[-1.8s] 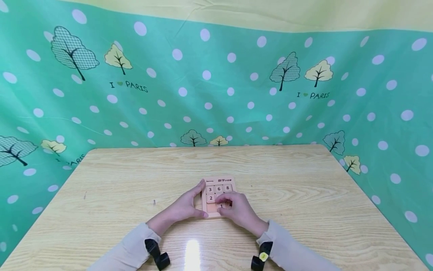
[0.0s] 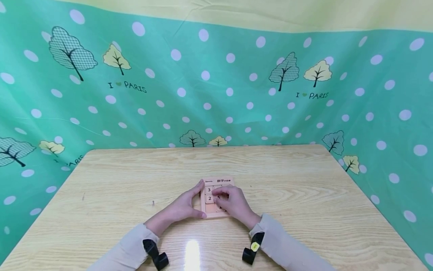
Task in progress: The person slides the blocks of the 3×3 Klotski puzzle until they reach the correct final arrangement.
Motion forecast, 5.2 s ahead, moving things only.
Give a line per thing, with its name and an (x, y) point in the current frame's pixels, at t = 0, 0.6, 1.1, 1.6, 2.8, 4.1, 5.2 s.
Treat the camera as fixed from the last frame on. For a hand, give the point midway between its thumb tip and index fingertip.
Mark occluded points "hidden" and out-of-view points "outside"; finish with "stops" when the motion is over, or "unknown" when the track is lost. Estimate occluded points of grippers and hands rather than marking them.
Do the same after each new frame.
wooden number tile 2: (210, 199) (209, 202) (210, 208) stops
wooden number tile 3: (209, 190) (209, 190) (209, 190) (209, 190) (209, 190) (209, 198) (209, 199)
right hand: (210, 198) (210, 201) (209, 207) (209, 200) (208, 188) (208, 195) (219, 189)

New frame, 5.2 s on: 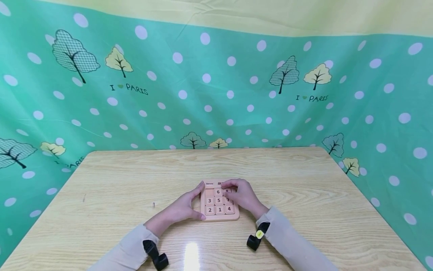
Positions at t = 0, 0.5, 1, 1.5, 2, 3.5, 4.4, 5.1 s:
right hand: (219, 191) (217, 192) (211, 192) (210, 192) (219, 192) (226, 193) (220, 192) (225, 199)

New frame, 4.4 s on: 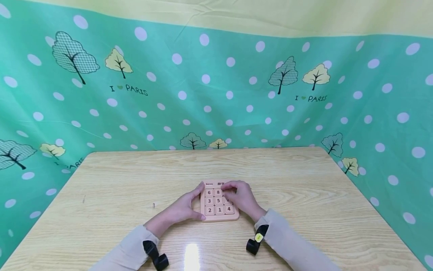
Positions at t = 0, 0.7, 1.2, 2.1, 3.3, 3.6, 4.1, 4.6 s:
wooden number tile 7: (227, 201) (228, 200) (228, 200) (228, 195) (227, 192) stops
right hand: (219, 192) (224, 199) (226, 201) (224, 196) (224, 193) (225, 199) (226, 209) (225, 205)

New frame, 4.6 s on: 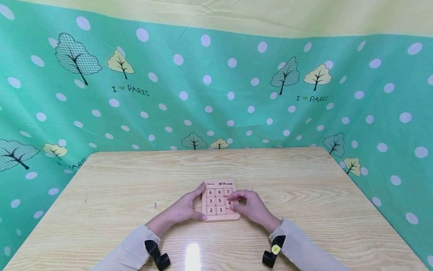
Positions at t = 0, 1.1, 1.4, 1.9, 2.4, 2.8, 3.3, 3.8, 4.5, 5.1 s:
wooden number tile 1: (221, 210) (221, 210) (221, 210) (221, 210) (221, 210) (221, 210) (222, 210) (223, 210) (229, 209) (231, 209)
right hand: (227, 205) (217, 210) (215, 211) (213, 211) (213, 211) (213, 211) (214, 212) (215, 212) (222, 212) (223, 211)

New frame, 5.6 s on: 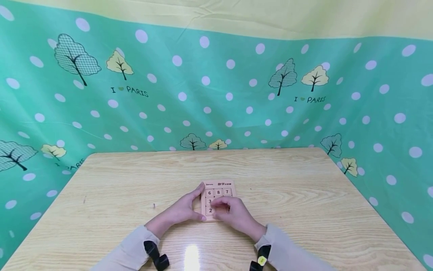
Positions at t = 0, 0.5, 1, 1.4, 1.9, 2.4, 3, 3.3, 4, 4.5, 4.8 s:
wooden number tile 2: (210, 211) (210, 211) (210, 211) (211, 210) (214, 210) (220, 210) stops
wooden number tile 3: (210, 201) (210, 201) (210, 201) (210, 201) (210, 201) (210, 201) (210, 201) (210, 201) (210, 202) (210, 207) (210, 210)
right hand: (209, 212) (204, 211) (204, 212) (204, 212) (206, 213) (212, 212) (213, 205) (210, 202) (210, 203) (211, 208) (210, 210)

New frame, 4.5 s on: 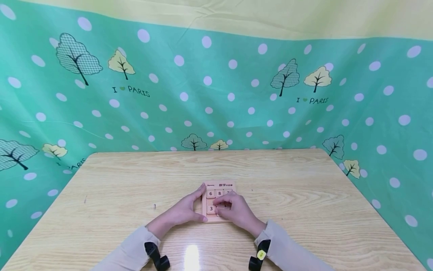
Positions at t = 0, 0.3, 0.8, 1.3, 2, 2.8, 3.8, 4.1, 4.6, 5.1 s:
wooden number tile 6: (210, 193) (210, 193) (210, 193) (210, 193) (210, 193) (211, 194) (211, 202) stops
right hand: (212, 209) (211, 212) (212, 206) (212, 193) (209, 192) (209, 193) (209, 201) (211, 199) (219, 193) (220, 193)

